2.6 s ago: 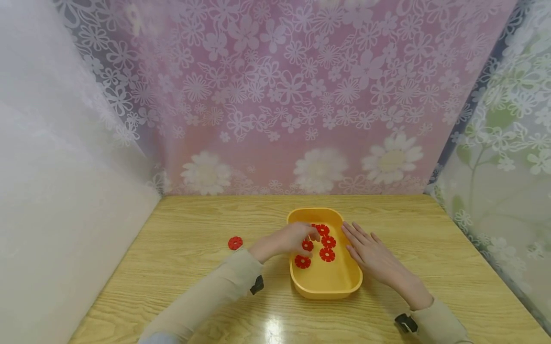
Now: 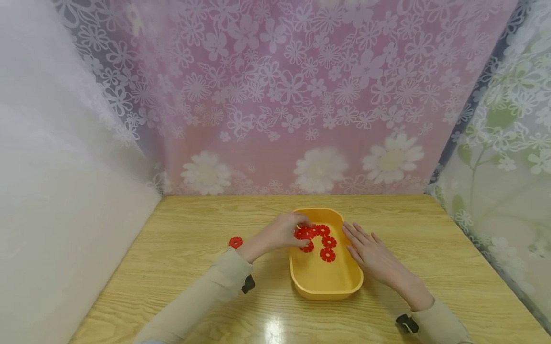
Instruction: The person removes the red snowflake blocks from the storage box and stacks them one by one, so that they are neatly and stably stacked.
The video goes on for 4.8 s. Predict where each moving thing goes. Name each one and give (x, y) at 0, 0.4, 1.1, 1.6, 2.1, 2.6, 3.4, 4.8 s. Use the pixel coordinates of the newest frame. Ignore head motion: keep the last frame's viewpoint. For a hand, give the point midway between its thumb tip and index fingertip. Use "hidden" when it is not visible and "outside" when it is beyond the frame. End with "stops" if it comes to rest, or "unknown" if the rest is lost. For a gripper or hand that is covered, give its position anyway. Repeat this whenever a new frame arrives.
red snowflake block: (301, 233) (284, 229) (245, 230) (234, 235) (235, 240) stops
left hand: (316, 235) (295, 230) (256, 230) (244, 234) (244, 240) (245, 241) (244, 235) (306, 219)

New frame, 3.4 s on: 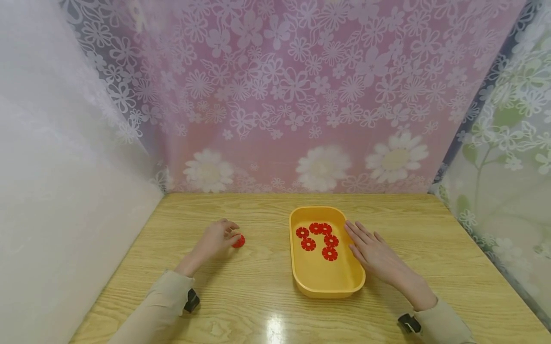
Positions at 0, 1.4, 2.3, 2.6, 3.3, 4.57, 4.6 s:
red snowflake block: (330, 253) (330, 253) (330, 253) (331, 253) (332, 258) (314, 231) (313, 231)
left hand: (246, 233) (309, 218) (339, 248) (339, 252) (338, 258) (323, 233) (323, 232)

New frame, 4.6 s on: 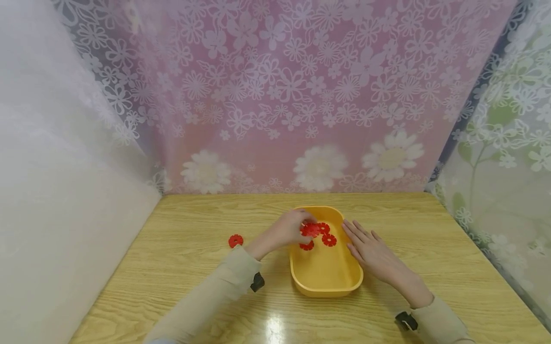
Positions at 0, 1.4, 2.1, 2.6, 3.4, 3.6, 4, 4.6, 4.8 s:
red snowflake block: (310, 230) (240, 226) (235, 237) stops
left hand: (320, 231) (250, 227) (243, 238) (243, 239) (244, 239) (244, 235) (244, 223) (271, 213) (284, 211)

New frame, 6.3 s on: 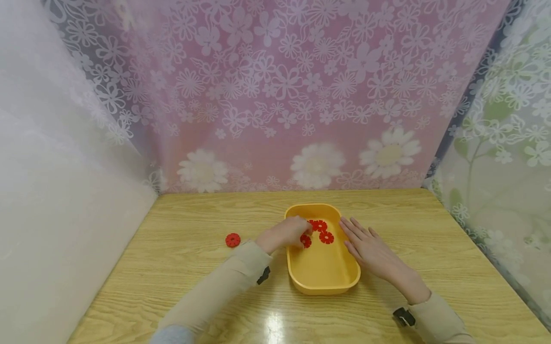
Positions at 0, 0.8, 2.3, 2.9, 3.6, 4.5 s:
red snowflake block: (306, 241) (308, 241) (285, 224) (253, 227) (232, 233) (232, 238)
left hand: (313, 241) (314, 242) (295, 226) (263, 228) (242, 232) (241, 240)

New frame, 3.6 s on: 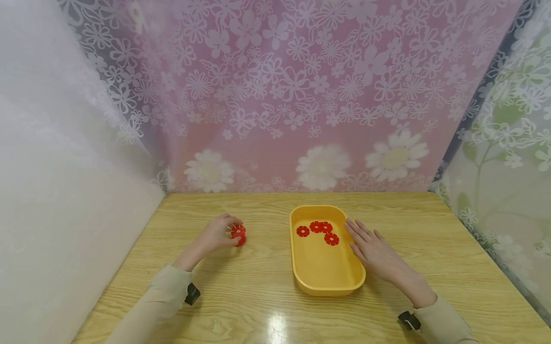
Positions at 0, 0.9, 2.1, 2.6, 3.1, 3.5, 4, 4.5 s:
left hand: (248, 232) (247, 239) (246, 226) (263, 216) (294, 211) (317, 213) (334, 225) (340, 237)

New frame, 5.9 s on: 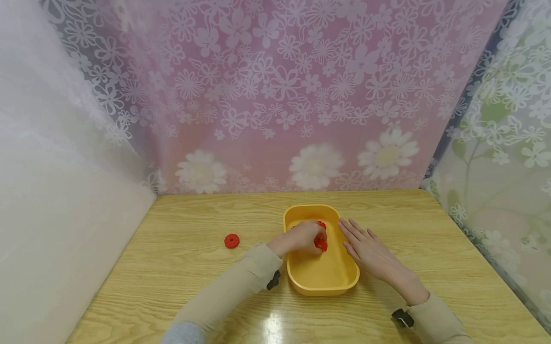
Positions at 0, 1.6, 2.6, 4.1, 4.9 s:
red snowflake block: (320, 244) (265, 224) (230, 233) (231, 239) (233, 242)
left hand: (328, 245) (275, 224) (241, 233) (241, 240) (245, 223)

